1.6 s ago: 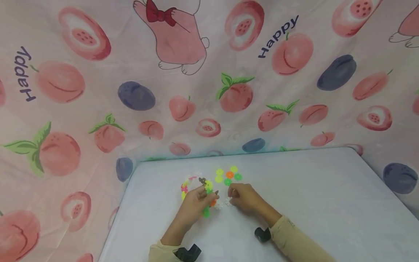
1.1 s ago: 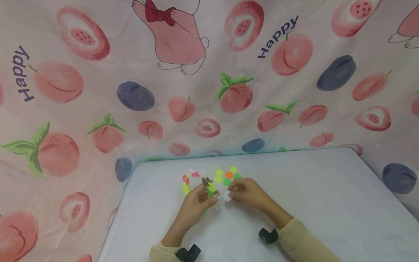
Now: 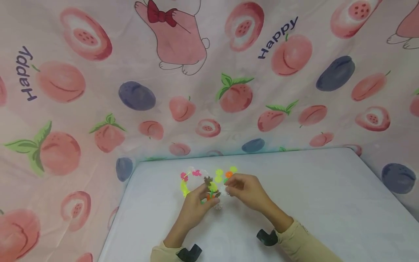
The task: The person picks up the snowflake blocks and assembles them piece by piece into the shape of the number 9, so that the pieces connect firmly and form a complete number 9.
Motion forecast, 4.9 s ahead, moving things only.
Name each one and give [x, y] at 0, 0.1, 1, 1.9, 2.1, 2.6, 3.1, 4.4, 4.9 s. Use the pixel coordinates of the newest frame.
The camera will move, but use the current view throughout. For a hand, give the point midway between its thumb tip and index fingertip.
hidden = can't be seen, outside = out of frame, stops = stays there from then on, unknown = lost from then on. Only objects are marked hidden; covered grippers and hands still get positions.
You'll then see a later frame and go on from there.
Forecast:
white snowflake block: [223, 190] [223, 190] [223, 191] [222, 191] [223, 190] [222, 191] [223, 194] [222, 198] [221, 199]
left hand: [219, 191] [220, 192] [220, 189] [220, 190] [216, 191] [221, 192] [221, 198] [219, 201] [218, 203]
right hand: [227, 188] [227, 187] [226, 189] [226, 191] [226, 189] [225, 187] [235, 178] [238, 176] [241, 180]

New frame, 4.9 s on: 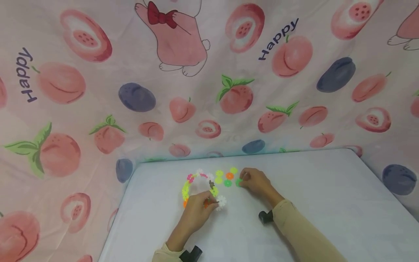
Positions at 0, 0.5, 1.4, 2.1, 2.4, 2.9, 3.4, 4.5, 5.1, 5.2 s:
white snowflake block: [221, 201] [221, 199] [223, 198] [223, 198] [220, 197] [219, 197] [215, 194] stops
green snowflake block: [239, 182] [235, 190] [231, 194] [229, 196] [227, 194] [224, 194] stops
white snowflake block: [219, 208] [219, 208] [219, 208] [219, 208] [219, 208] [219, 208] [219, 208] [221, 207] [229, 205] [230, 204]
left hand: [218, 204] [218, 202] [220, 202] [220, 202] [221, 203] [220, 202] [217, 199] [217, 196] [218, 193] [218, 193]
right hand: [241, 181] [237, 189] [234, 196] [234, 198] [230, 196] [228, 194] [228, 197] [223, 206] [229, 205] [230, 203]

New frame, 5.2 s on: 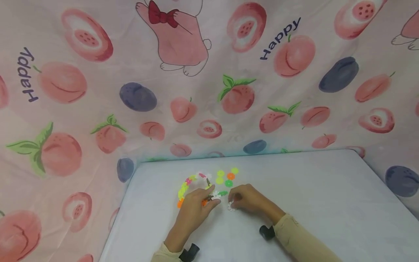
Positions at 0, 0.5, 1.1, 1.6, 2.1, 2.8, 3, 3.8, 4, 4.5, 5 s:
multicolored snowflake block assembly: [197, 190] [198, 190] [198, 191] [197, 190] [198, 187] [196, 186] [196, 185] [195, 184] [195, 184] [193, 184] [191, 184]
green snowflake block: [223, 193] [224, 193] [223, 193] [223, 194] [224, 195] [223, 196] [223, 196] [221, 196] [221, 195] [217, 195] [215, 195]
white snowflake block: [230, 205] [233, 198] [232, 191] [231, 192] [232, 194] [231, 194] [231, 194] [229, 194] [228, 195] [225, 194] [224, 195]
right hand: [231, 204] [234, 196] [233, 188] [233, 189] [232, 192] [232, 193] [231, 193] [228, 192] [229, 191] [233, 179] [230, 182]

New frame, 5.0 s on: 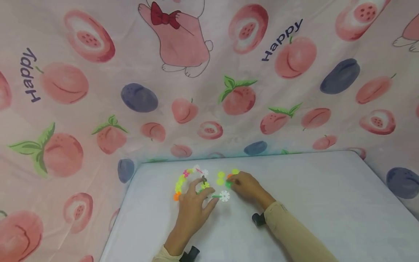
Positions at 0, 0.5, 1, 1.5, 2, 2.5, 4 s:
green snowflake block: [229, 185] [233, 190] [232, 192] stops
right hand: [230, 183] [235, 189] [233, 189] [232, 190] [232, 193] [234, 195] [234, 177]

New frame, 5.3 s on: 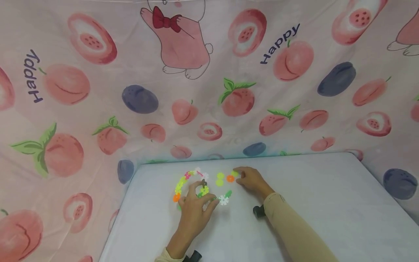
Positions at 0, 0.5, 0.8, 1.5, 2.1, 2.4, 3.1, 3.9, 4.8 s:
yellow snowflake block: [235, 174] [238, 180] [237, 186] [235, 188] [235, 194] stops
right hand: [236, 175] [238, 181] [238, 184] [234, 184] [233, 189] [232, 190] [231, 189] [230, 190] [232, 174]

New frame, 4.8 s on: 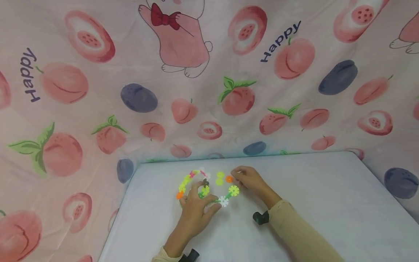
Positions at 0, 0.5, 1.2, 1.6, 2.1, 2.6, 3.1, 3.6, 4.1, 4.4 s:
orange snowflake block: [229, 179] [229, 179] [232, 183] stops
right hand: [232, 173] [230, 176] [234, 184] stops

